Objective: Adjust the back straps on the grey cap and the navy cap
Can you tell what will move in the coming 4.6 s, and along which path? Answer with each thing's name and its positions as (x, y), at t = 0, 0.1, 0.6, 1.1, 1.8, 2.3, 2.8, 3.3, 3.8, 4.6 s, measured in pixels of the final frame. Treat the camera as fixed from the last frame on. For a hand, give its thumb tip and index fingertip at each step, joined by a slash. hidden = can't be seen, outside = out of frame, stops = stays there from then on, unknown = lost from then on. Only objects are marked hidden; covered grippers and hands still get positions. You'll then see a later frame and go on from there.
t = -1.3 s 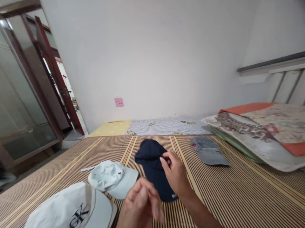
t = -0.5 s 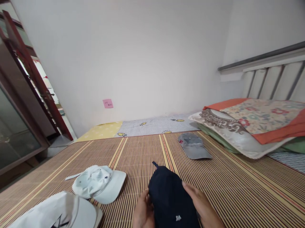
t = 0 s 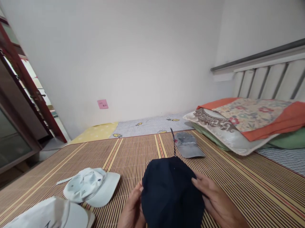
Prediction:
navy baseball cap: (173, 193) (172, 195) (168, 201) (164, 200) (166, 203) (166, 205) (168, 208) (168, 207) (169, 206) (171, 207)
left hand: (145, 187)/(144, 180) (141, 188)/(140, 185) (147, 205)/(151, 210) (147, 210)/(149, 206) (154, 198)/(154, 204) (159, 209)/(156, 211) (153, 204)/(152, 209) (149, 199)/(151, 202) (151, 198)/(153, 204) (156, 200)/(156, 209)
right hand: (191, 178)/(183, 169) (198, 177)/(189, 163) (193, 205)/(182, 195) (176, 216)/(176, 212) (172, 203)/(166, 207) (169, 214)/(165, 213) (173, 185)/(167, 185) (163, 198)/(165, 208) (165, 201)/(166, 210) (169, 206)/(171, 214)

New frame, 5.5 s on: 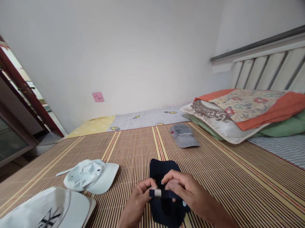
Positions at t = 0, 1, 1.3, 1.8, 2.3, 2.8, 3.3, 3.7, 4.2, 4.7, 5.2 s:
left hand: (157, 185)/(155, 195) (158, 183)/(155, 194) (154, 190)/(159, 184) (156, 188)/(152, 191) (159, 187)/(155, 190) (150, 181)/(148, 188) (150, 186)/(147, 188) (155, 186)/(157, 189) (157, 193)/(156, 186) (160, 194)/(160, 188) (157, 188)/(155, 193)
right hand: (165, 182)/(162, 187) (171, 189)/(167, 191) (172, 187)/(168, 188) (169, 200)/(161, 184) (164, 195)/(154, 185) (176, 195)/(178, 200) (176, 183)/(177, 190) (174, 183)/(175, 190) (174, 184)/(175, 188) (165, 189)/(157, 186) (162, 187)/(158, 187)

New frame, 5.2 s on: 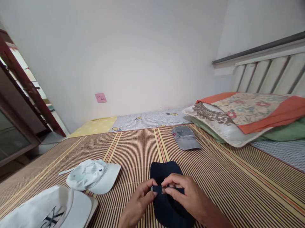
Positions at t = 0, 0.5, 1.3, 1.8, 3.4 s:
navy baseball cap: (171, 194) (170, 195) (171, 192) (171, 193) (171, 205)
left hand: (159, 189)/(158, 194) (158, 185)/(158, 194) (163, 192)/(162, 193) (162, 185)/(163, 196) (146, 197)/(142, 207)
right hand: (165, 188)/(160, 188) (165, 191)/(156, 186) (167, 189)/(159, 186) (168, 189)/(161, 188) (197, 199)/(192, 207)

